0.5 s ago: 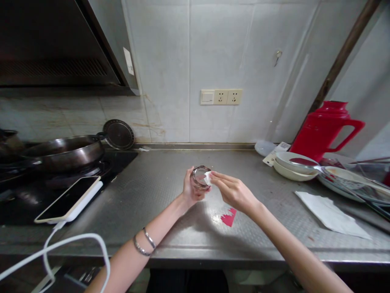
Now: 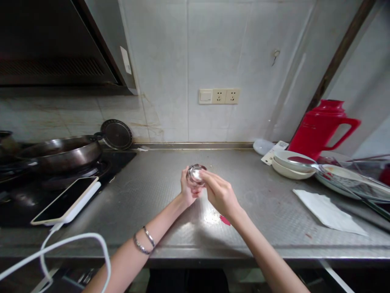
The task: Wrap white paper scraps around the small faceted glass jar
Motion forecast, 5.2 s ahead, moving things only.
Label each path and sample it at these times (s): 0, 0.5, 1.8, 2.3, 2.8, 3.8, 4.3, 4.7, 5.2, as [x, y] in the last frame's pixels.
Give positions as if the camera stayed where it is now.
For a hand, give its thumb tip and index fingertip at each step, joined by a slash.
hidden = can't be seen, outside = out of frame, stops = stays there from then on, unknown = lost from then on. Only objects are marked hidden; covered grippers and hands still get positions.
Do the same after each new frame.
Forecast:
small folded white paper: [197, 175] [194, 174] [197, 184] [198, 187] [223, 170] [202, 165] stops
left hand: [188, 166]/[205, 173] [190, 168]/[204, 178] [189, 166]/[203, 176] [190, 166]/[206, 173] [200, 168]/[205, 164] [209, 185]/[199, 169] [207, 179]/[191, 165] unknown
right hand: [210, 182]/[197, 175] [199, 186]/[189, 175] [203, 195]/[195, 180] [205, 198]/[197, 184] [228, 170]/[226, 172] [203, 163]/[198, 166] [204, 165]/[199, 165] [208, 164]/[203, 165] [207, 166]/[201, 168]

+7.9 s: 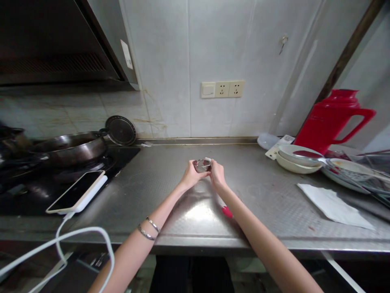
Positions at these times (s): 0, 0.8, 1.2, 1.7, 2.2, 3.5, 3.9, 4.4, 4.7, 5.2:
left hand: [210, 173]/[198, 163] [212, 174]/[203, 164] [212, 174]/[201, 161] [212, 175]/[200, 162] [213, 176]/[202, 159] [211, 174]/[200, 157] [211, 173]/[202, 162] [210, 172]/[205, 162] [212, 176]/[205, 166] [208, 171]/[193, 159]
right hand: [210, 161]/[204, 160] [211, 160]/[206, 161] [213, 161]/[209, 166] [213, 159]/[208, 162] [214, 160]/[209, 163] [215, 160]/[209, 158] [214, 159]/[207, 159] [216, 160]/[209, 161] [213, 159]/[207, 159] [210, 160]/[207, 169]

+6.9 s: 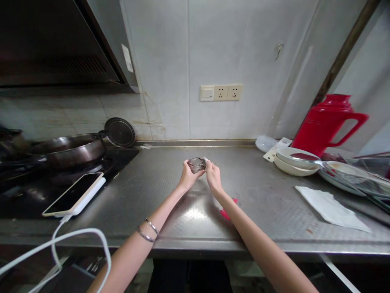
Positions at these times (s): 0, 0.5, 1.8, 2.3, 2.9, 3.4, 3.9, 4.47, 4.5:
small faceted glass jar: [196, 164] [202, 165] [203, 164] [205, 164] [203, 166] [191, 162] [195, 161] [196, 164] [197, 164]
small folded white paper: [205, 159] [210, 159] [211, 159] [213, 158] [209, 158] [203, 162] [203, 176] stops
left hand: [205, 172]/[192, 161] [208, 173]/[201, 161] [211, 172]/[202, 159] [209, 173]/[198, 157] [211, 175]/[199, 160] [199, 167]/[186, 157] [202, 168]/[190, 156] [203, 171]/[193, 157] [204, 171]/[193, 157]
right hand: [209, 161]/[206, 170] [213, 160]/[209, 166] [215, 159]/[212, 166] [215, 160]/[211, 167] [213, 159]/[212, 168] [206, 161]/[207, 172] [204, 169]/[202, 171] [210, 162]/[209, 157] [210, 161]/[209, 155]

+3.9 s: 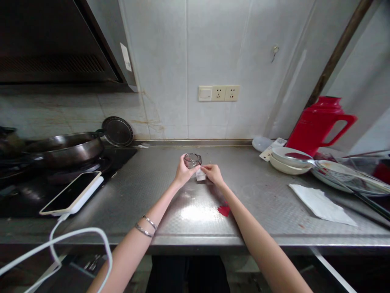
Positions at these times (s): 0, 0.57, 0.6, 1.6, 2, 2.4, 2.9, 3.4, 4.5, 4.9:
small faceted glass jar: [193, 160] [194, 163] [195, 162] [200, 167] [223, 169] [261, 176] [273, 182] [274, 184] [274, 186] [274, 188]
left hand: [200, 167]/[188, 155] [201, 169]/[191, 156] [201, 170]/[191, 157] [204, 176]/[202, 164] [227, 181]/[224, 165] [266, 188]/[259, 172] [279, 195]/[272, 180] [279, 196]/[272, 182] [279, 201]/[267, 178] [229, 176]/[224, 164]
right hand: [201, 168]/[200, 170] [208, 161]/[206, 156] [208, 160]/[207, 154] [204, 173]/[203, 155] [229, 178]/[227, 158] [270, 184]/[265, 165] [283, 191]/[277, 171] [283, 192]/[278, 172] [285, 194]/[278, 173] [268, 168]/[264, 156]

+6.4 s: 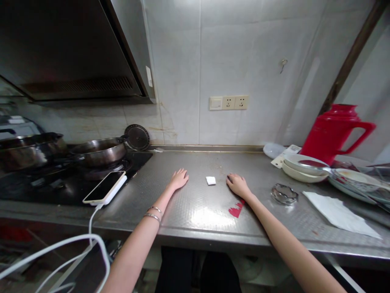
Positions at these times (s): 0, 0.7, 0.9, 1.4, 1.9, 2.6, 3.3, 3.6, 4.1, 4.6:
small faceted glass jar: [285, 194] [285, 194] [285, 194] [285, 194] [286, 193] [254, 178] [169, 173] [156, 177] [152, 181] [151, 181]
left hand: [188, 176]/[187, 171] [190, 172]/[188, 167] [212, 173]/[207, 166] [277, 202]/[262, 183] [289, 206]/[279, 191] [256, 189]/[251, 176] [166, 182]/[168, 169] [152, 187]/[156, 174] [148, 190]/[152, 177] [148, 191]/[151, 177]
right hand: [228, 180]/[226, 177] [237, 173]/[235, 160] [276, 176]/[280, 155] [292, 201]/[290, 176] [292, 202]/[289, 176] [259, 186]/[260, 164] [169, 181]/[177, 159] [155, 187]/[164, 163] [151, 190]/[159, 166] [151, 191]/[159, 167]

